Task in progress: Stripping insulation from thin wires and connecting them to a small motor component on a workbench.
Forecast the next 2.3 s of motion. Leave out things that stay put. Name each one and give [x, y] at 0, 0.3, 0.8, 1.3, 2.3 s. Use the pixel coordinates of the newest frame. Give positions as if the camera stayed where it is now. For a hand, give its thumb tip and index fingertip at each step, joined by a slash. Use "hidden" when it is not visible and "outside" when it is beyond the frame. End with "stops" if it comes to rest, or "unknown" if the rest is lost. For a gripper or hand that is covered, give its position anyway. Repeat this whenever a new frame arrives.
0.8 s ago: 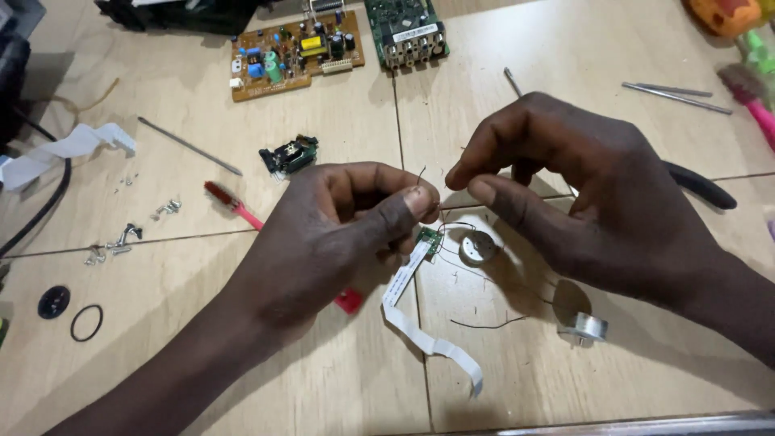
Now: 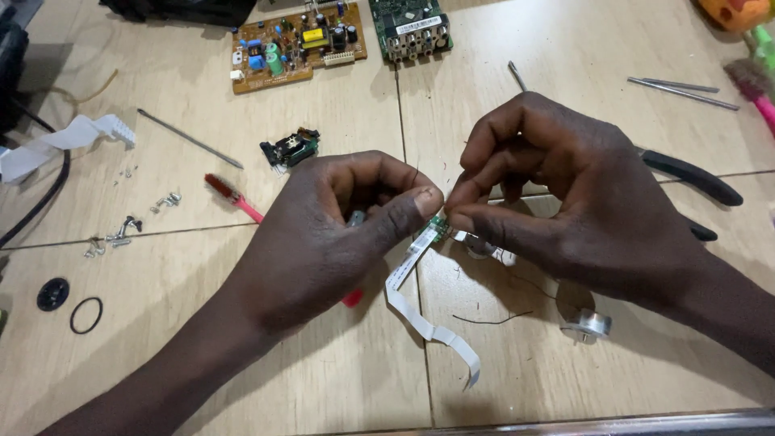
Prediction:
left hand: [437, 198]/[439, 209] [433, 206]/[431, 223] [431, 204]/[416, 223] [422, 219]/[420, 229] [432, 201]/[416, 241]
right hand: [455, 225]/[469, 168] [454, 224]/[469, 174] [448, 224]/[462, 189] stops

